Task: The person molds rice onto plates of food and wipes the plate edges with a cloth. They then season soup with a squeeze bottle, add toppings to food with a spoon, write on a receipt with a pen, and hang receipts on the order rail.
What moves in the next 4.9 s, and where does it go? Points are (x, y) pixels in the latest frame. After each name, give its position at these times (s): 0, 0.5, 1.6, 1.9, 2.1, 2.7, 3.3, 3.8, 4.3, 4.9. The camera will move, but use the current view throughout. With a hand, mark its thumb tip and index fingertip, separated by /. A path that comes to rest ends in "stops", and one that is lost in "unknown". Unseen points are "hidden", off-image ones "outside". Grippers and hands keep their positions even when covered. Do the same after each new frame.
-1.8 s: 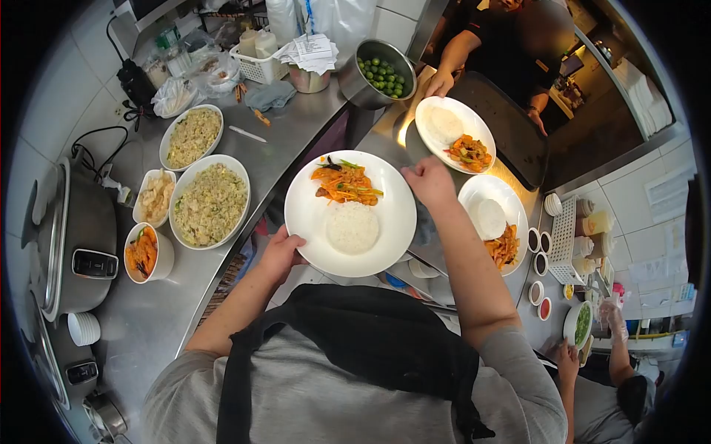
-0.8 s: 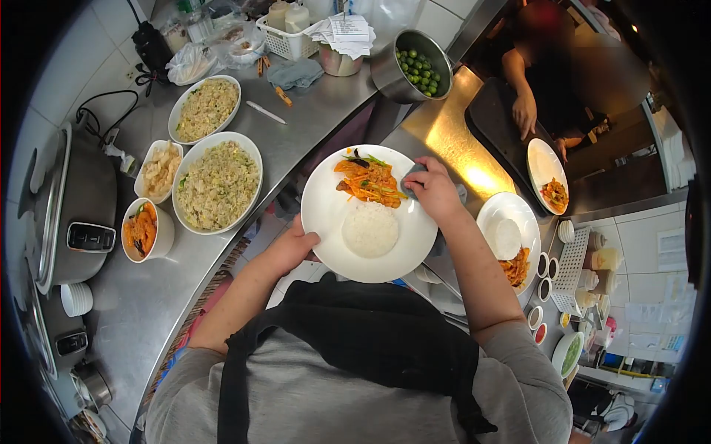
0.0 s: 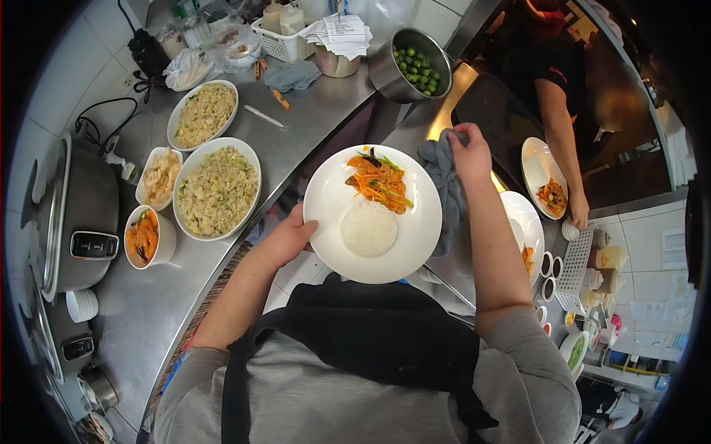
white plate of rice and stir-fry with green stalks: (372, 213) (373, 211) (373, 209) (374, 209) (374, 208) (371, 196) (375, 193) (376, 192) (419, 190) (425, 191)
blue-gray wiping cloth: (444, 183) (457, 183) (440, 175) (444, 159) (451, 159) (401, 134) (438, 166) (447, 168) (492, 65) (297, 100)
left hand: (318, 220)/(319, 201) (322, 229)/(322, 208) (333, 244)/(325, 216) (334, 243)/(326, 215) (333, 239)/(329, 211) (318, 204)/(306, 180) (321, 196)/(315, 169) (321, 197)/(313, 170) (362, 220)/(358, 196) (239, 288)/(241, 274)
right hand: (451, 131)/(457, 125) (488, 179)/(490, 176) (437, 151)/(433, 144) (421, 171)/(419, 166) (411, 146)/(408, 142) (410, 130)/(404, 127) (439, 148)/(431, 146) (462, 147)/(455, 145) outside (327, 67)/(295, 52)

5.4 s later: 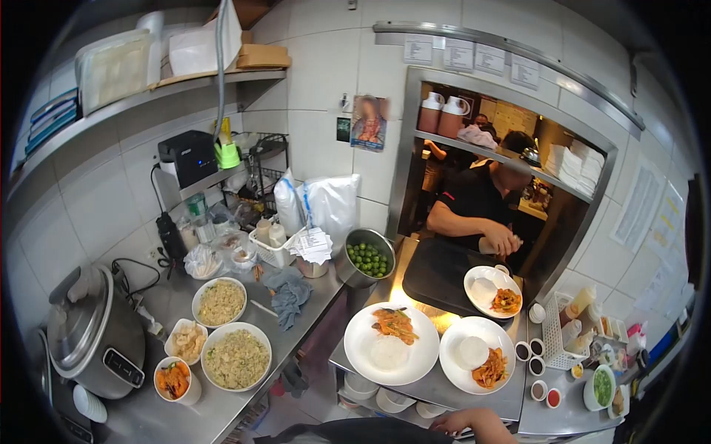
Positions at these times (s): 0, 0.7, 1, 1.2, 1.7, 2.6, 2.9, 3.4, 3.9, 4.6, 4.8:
small square dish of pale food: (185, 341) (185, 341) (185, 341) (185, 341) (185, 341) (186, 340) (158, 318) (234, 350) (405, 335) (438, 275) (441, 276)
left hand: (297, 411)/(301, 406) (302, 406)/(307, 401) (302, 409)/(307, 405) (304, 411)/(311, 406) (235, 381)/(247, 368) (167, 344)/(172, 347) (141, 325)/(146, 328) (199, 343)/(205, 340) (375, 322)/(377, 325) (420, 276)/(423, 280) (431, 262)/(426, 269)

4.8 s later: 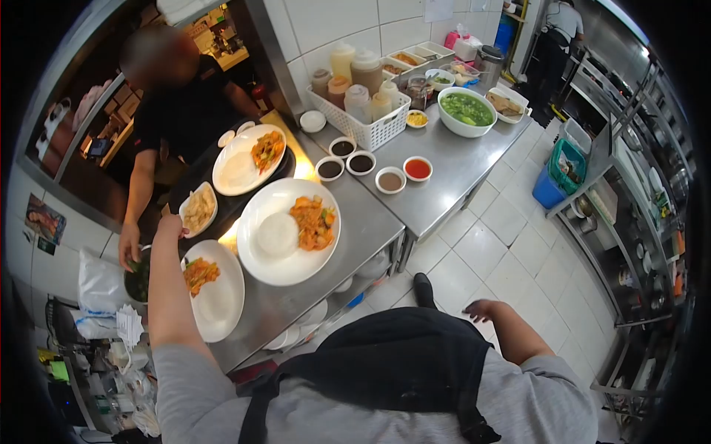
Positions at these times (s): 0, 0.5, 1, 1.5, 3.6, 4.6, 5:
square dish of fried chicken: (505, 104) (503, 104) (513, 85) (364, 151) (183, 395) stops
left hand: (177, 215)/(182, 223) (371, 193)/(369, 186) (356, 242)/(341, 231) (221, 426)/(212, 431) (326, 166)/(315, 143) (204, 7)/(205, 0) outside
right hand: (464, 310)/(466, 309) (525, 122)/(517, 125) (530, 90)/(524, 93) (412, 144)/(388, 140) (468, 190)/(467, 189) (487, 165)/(491, 164) (517, 179)/(522, 180)

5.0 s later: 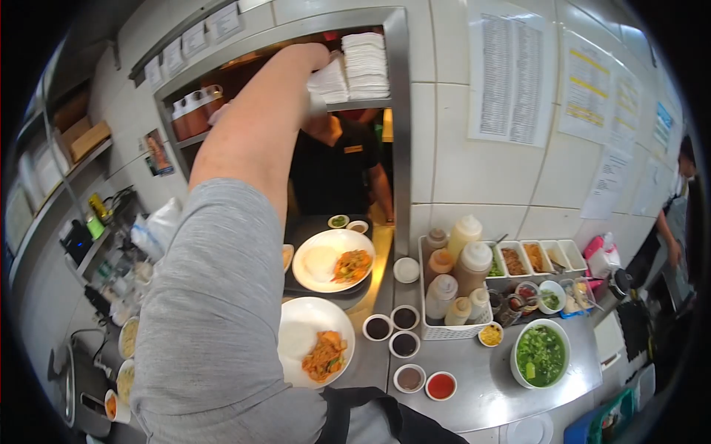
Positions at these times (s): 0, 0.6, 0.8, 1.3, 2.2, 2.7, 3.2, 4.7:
white plate of rice and orange stir-fry: (311, 342) (311, 342) (311, 342) (311, 342) (307, 341) (255, 328) (249, 321) (249, 321)
white paper napkin: (329, 69) (303, 51) (280, 54) (347, 401) (390, 410) (321, 372) (318, 359) (318, 359)
small round white plate: (531, 431) outside outside (429, 413) (393, 411) (326, 372) (309, 385) (309, 385)
white bowl of green soup: (540, 354) (540, 354) (540, 354) (540, 354) (540, 354) (540, 354) (540, 354) (482, 370)
left hand: (325, 60)/(320, 60) (299, 44)/(306, 48) (275, 48)/(289, 48) (348, 380)/(365, 352) (282, 372)/(295, 375) (229, 352)/(235, 352) (271, 372)/(273, 381) (449, 332)/(472, 341)
right hand: (541, 430)/(546, 432) outside outside (479, 404)/(490, 387) (449, 402)/(446, 391) (363, 362)/(369, 355) (378, 368)/(388, 355) (483, 418)/(516, 366)

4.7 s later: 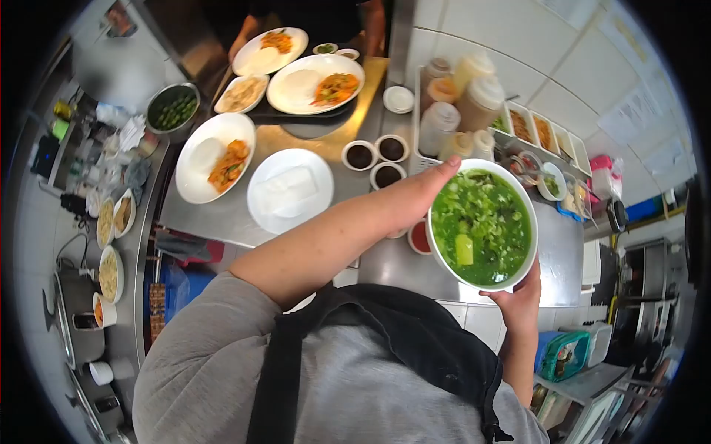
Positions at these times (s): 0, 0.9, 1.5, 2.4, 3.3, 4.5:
small round white plate: (290, 191) (290, 191) (290, 191) (290, 191) (290, 191) (272, 137)
white bowl of green soup: (482, 225) (287, 181) (287, 182) (287, 182) (287, 182) (263, 111)
small squeeze bottle: (482, 144) (482, 144) (482, 144) (485, 148) (292, 174) (514, 92)
left hand: (457, 151)/(479, 179) (226, 152)/(257, 158) (224, 192)/(235, 179) (210, 164)/(228, 165) (280, 226)/(298, 230) (269, 145)/(284, 139)
right hand: (478, 287)/(521, 233) (290, 220)/(309, 159) (334, 192)/(343, 149) (487, 158)/(504, 141) (308, 167)/(292, 158) (495, 100)/(519, 74)

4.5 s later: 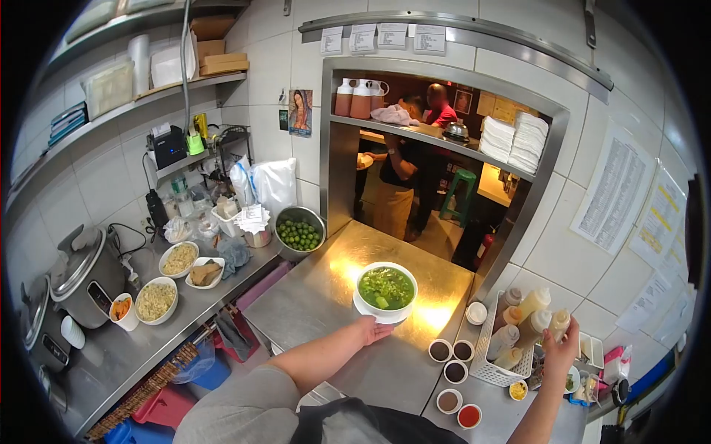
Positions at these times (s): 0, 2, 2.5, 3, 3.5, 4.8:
smaller white bowl of fried rice: (178, 259) (178, 259) (179, 260) (201, 234) (302, 290) (317, 295)
printed paper receipt: hidden hidden (62, 274) (69, 262) (145, 241) (293, 225)
curled white receipt slips: hidden hidden (85, 254) (72, 227) (140, 211) (301, 198)
left hand: (375, 315)/(387, 315) (140, 131)/(136, 119) (63, 268)/(51, 257) (75, 265)/(63, 245) (135, 242)/(141, 224) (275, 193)/(315, 213)
right hand: (547, 332)/(565, 314) (223, 255)/(223, 261) (195, 248)/(193, 253) (221, 234)/(227, 234) (316, 307)/(331, 306) (305, 221)/(294, 208)

